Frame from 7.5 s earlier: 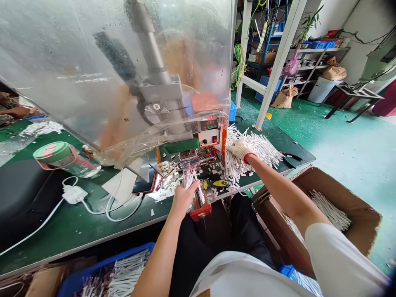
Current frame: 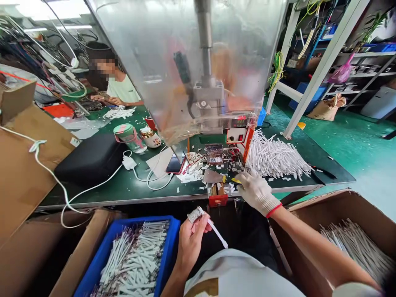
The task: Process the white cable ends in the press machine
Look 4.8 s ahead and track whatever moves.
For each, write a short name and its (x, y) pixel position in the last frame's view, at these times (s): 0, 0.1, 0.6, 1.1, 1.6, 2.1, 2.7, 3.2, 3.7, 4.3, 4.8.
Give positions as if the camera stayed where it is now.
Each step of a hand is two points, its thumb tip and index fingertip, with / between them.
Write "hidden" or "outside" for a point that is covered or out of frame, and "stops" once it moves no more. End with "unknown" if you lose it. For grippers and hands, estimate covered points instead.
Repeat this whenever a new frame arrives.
yellow-handled scraper: (228, 179) (224, 178) (238, 174) (229, 166) (224, 178) (225, 178) stops
short white cable: (213, 228) (207, 233) (195, 210) (199, 215) (188, 228) (219, 183) (219, 180) (217, 181) (218, 179) (214, 178) (184, 198)
short white cable: hidden hidden hidden hidden hidden hidden hidden hidden hidden (274, 159) (220, 182)
left hand: (209, 215)/(211, 220) (200, 220)/(203, 225) (195, 213)/(194, 220) (198, 216)/(200, 223) (188, 202)/(190, 210) (216, 169)/(216, 176) (193, 191)/(196, 195) (211, 179)/(212, 176) (219, 174)/(217, 177) (218, 172)/(216, 180) (186, 190)/(188, 196)
right hand: (239, 190)/(237, 187) (236, 183)/(233, 178) (245, 183)/(243, 172) (230, 173)/(238, 171) (231, 183)/(228, 175) (215, 175)/(221, 184) (216, 169)/(217, 175) (217, 169)/(220, 177) (283, 146)/(284, 150) (272, 147)/(271, 152) (216, 169)/(220, 174)

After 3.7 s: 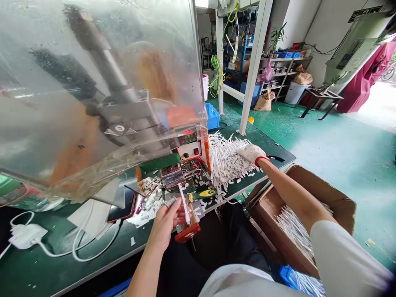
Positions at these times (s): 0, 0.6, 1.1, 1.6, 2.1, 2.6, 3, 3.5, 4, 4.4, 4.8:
short white cable: (184, 205) (178, 207) (138, 257) (147, 256) (181, 244) hidden hidden hidden hidden hidden hidden
short white cable: hidden (236, 164) (188, 206) (187, 204) (184, 204) (184, 204) (181, 210) hidden hidden hidden hidden
bundle of white cables: hidden hidden hidden hidden hidden (149, 223) (170, 199) (146, 243) (131, 266) (135, 261) (161, 245)
short white cable: hidden hidden hidden hidden hidden hidden hidden (216, 194) (183, 205) stops
left hand: (183, 198)/(183, 201) (181, 199)/(181, 208) (138, 244)/(145, 248) (149, 249)/(156, 250) (177, 253)/(174, 258) (159, 218)/(150, 241) (181, 195)/(185, 204) (155, 229)/(157, 243) (139, 250)/(145, 264) (145, 246)/(156, 250) (174, 249)/(177, 261)
right hand: (241, 146)/(243, 148) (231, 152)/(232, 157) (178, 193)/(186, 197) (177, 190)/(185, 193) (185, 244)/(196, 242) (245, 145)/(247, 148) unknown

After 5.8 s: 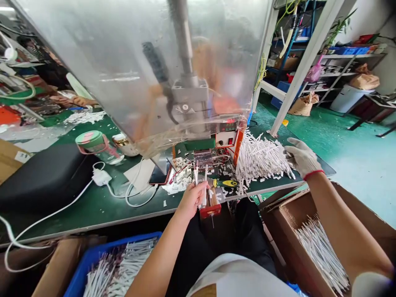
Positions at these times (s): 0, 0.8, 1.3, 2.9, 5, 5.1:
bundle of white cables: (199, 183) (173, 210) (174, 212) (188, 189) hidden (201, 179)
short white cable: hidden (211, 186) (210, 186) (196, 187) hidden hidden
short white cable: hidden hidden hidden (263, 167) hidden (210, 189)
left hand: (209, 180)/(208, 190) (181, 203)/(183, 212) (183, 204)/(183, 218) (200, 184)/(199, 195) unknown
right hand: (284, 147)/(284, 144) (206, 173)/(211, 178) (205, 170)/(211, 176) (259, 157)/(260, 158) unknown

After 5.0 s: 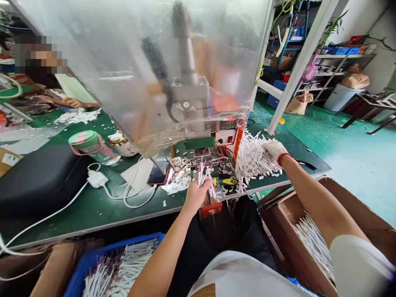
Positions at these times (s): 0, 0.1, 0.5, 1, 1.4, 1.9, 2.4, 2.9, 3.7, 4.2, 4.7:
bundle of white cables: hidden (201, 178) (172, 195) (163, 211) (181, 203) (167, 197) (201, 175) (171, 196) (180, 200) (183, 195) (204, 180)
short white cable: hidden (268, 146) (220, 189) (213, 185) (209, 180) (211, 183) (210, 186) hidden hidden hidden hidden
short white cable: hidden hidden hidden hidden hidden hidden hidden (215, 188) (208, 180) (212, 182) (214, 182)

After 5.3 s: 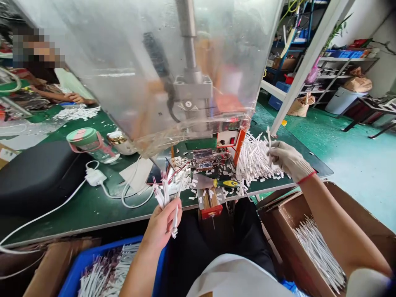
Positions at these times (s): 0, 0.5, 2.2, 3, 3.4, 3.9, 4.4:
bundle of white cables: (167, 200) (164, 210) (198, 184) (168, 199) (171, 202) (195, 192) (200, 184)
short white cable: (270, 145) (211, 185) (210, 185) hidden hidden hidden hidden
left hand: (181, 198)/(177, 211) (176, 205)/(176, 219) (209, 186)/(207, 186) (181, 198)/(180, 210) (184, 201)/(183, 215) (204, 201)/(196, 215) (210, 186)/(207, 187)
right hand: (265, 153)/(269, 150) (208, 178)/(213, 185) (267, 145)/(268, 150) (208, 176)/(214, 182) (207, 172)/(213, 178) (228, 165)/(232, 175) (268, 156)/(273, 156)

